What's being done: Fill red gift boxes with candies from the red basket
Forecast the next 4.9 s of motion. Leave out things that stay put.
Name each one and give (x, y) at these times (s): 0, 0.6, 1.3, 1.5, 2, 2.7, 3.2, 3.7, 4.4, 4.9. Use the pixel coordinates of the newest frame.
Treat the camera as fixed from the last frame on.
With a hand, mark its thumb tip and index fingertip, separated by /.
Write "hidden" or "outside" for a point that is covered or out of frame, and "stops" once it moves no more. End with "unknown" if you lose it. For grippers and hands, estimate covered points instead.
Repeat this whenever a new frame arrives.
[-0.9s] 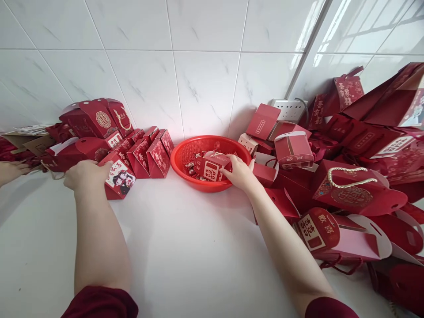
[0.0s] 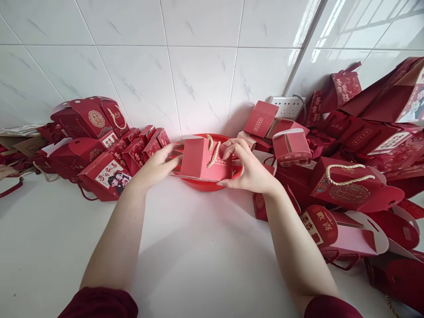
red gift box with rounded flaps and gold rope handles: (205, 159) (212, 201) (202, 219) (202, 220) (189, 220) (214, 212) (208, 206) (204, 211) (209, 222) (211, 220)
dark red candy packet with gold lettering: hidden hidden hidden hidden hidden hidden hidden hidden (210, 148) (212, 176)
left hand: (185, 157)/(188, 146) (195, 181)/(187, 186) (192, 193)/(199, 185) (192, 200)/(186, 198) (188, 200)/(177, 199) (211, 190)/(195, 204) (201, 187)/(198, 187) (196, 191)/(191, 199) (204, 194)/(198, 204) (206, 165)/(214, 170)
right hand: (221, 184)/(226, 162) (256, 194)/(254, 193) (220, 220)/(229, 232) (233, 226)/(233, 227) (229, 222)/(227, 224) (245, 199)/(245, 204) (228, 161)/(223, 161) (211, 153)/(213, 150) (208, 154)/(207, 136) (208, 204)/(193, 153)

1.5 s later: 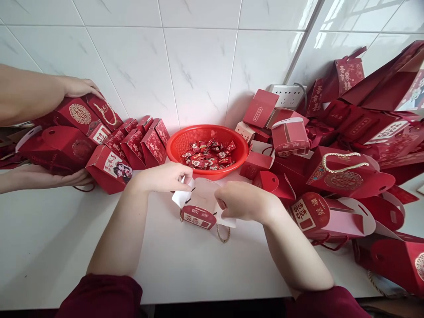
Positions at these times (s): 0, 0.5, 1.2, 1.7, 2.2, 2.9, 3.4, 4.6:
red gift box with rounded flaps and gold rope handles: (200, 207) (187, 208) (212, 200) (206, 194) (202, 198) (207, 209) stops
dark red candy packet with gold lettering: hidden hidden hidden hidden hidden (208, 138) (210, 163) (217, 164)
left hand: (190, 188)/(185, 186) (187, 188)/(175, 187) (209, 177)/(194, 191) (199, 175)/(196, 176) (194, 179)/(189, 187) (202, 182)/(196, 192) (204, 152)/(212, 157) (218, 171)/(219, 162)
right hand: (230, 211)/(230, 213) (226, 208)/(224, 211) (242, 186)/(242, 191) (226, 150)/(221, 151) (209, 144)/(211, 141) (206, 144)/(205, 126) (205, 188)/(190, 138) (219, 155)/(218, 151)

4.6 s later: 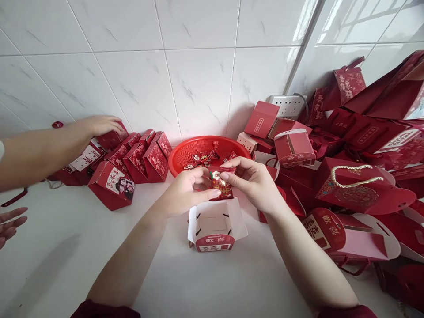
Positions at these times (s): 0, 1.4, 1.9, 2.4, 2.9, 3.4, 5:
dark red candy packet with gold lettering: (221, 183) (212, 177) (213, 177) (215, 176) (214, 177) (220, 224) (220, 224)
left hand: (222, 191)/(223, 180) (213, 166)/(210, 177) (207, 163)/(211, 172) (205, 160)/(215, 164) (202, 160)/(217, 167) (202, 170)/(204, 176) (206, 157)/(204, 155)
right hand: (222, 175)/(222, 171) (222, 173)/(211, 166) (223, 172)/(211, 165) (225, 169)/(214, 161) (226, 170)/(215, 165) (228, 208)/(221, 210) (239, 184)/(231, 190)

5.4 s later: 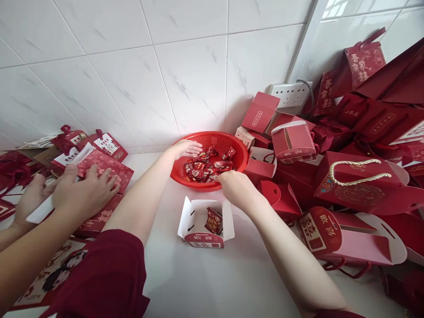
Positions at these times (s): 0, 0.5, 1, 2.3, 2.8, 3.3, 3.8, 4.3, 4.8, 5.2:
red gift box with rounded flaps and gold rope handles: (205, 224) (205, 224) (205, 224) (203, 223) (206, 215) (204, 210) stops
bright red candy packet with gold lettering: hidden hidden hidden (210, 189) (203, 186) (217, 179) (221, 180) (230, 174) hidden hidden
small red candy packet: hidden hidden (195, 154) hidden (193, 207) (193, 207) hidden hidden hidden hidden
left hand: (201, 142)/(200, 150) (198, 158)/(196, 160) (202, 150)/(199, 150) (200, 198)/(203, 196) (200, 191)/(189, 203) (196, 191)/(190, 200) (187, 165)/(190, 166) (202, 156)/(201, 153) unknown
right hand: (230, 184)/(222, 188) (229, 182)/(221, 186) (229, 181)/(221, 185) (214, 184)/(227, 200) (218, 183)/(216, 188) (230, 174)/(227, 179) (228, 182)/(227, 187) (241, 186)/(245, 192) (243, 187)/(243, 189) (243, 181)/(245, 185)

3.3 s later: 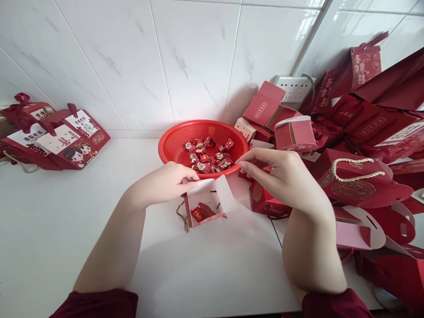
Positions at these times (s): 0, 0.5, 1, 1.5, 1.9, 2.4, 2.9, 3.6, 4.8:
red gift box with rounded flaps and gold rope handles: (205, 202) (203, 200) (203, 200) (203, 200) (203, 200) (203, 200) (203, 200) (202, 208) (208, 231)
bright red candy packet with gold lettering: (229, 170) (231, 171) (245, 163) hidden hidden hidden hidden (197, 212) (191, 226)
small red and yellow wrapped candy: hidden hidden hidden hidden hidden (201, 142) (198, 147) (194, 195) hidden
left hand: (200, 182)/(192, 192) (188, 153)/(190, 155) (198, 145)/(197, 142) unknown
right hand: (245, 164)/(239, 170) (237, 174)/(234, 179) (250, 178)/(254, 184) (254, 179)/(252, 181) (253, 173)/(254, 177) (250, 174)/(251, 178) (240, 175)/(241, 178) (210, 234)/(207, 240) (220, 276)/(218, 290)

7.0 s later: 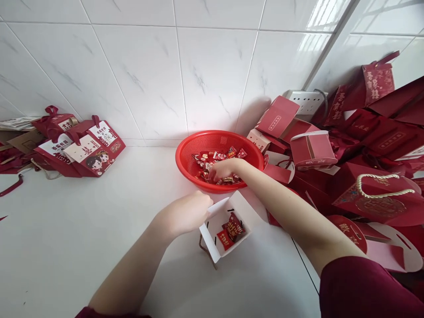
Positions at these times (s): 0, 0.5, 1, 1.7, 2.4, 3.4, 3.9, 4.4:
red gift box with rounded flaps and gold rope handles: (227, 230) (225, 230) (228, 231) (224, 240) (234, 231) (227, 225) (232, 219) (233, 227)
long dark red and white wrapped candy: hidden hidden hidden (236, 171) (257, 186) hidden hidden hidden
left hand: (208, 213)/(201, 214) (208, 212)/(200, 217) (210, 214)/(200, 219) (215, 216)/(209, 233) (221, 206)/(210, 210) (209, 206)/(197, 211) (217, 210)/(224, 202) (225, 209)/(215, 221)

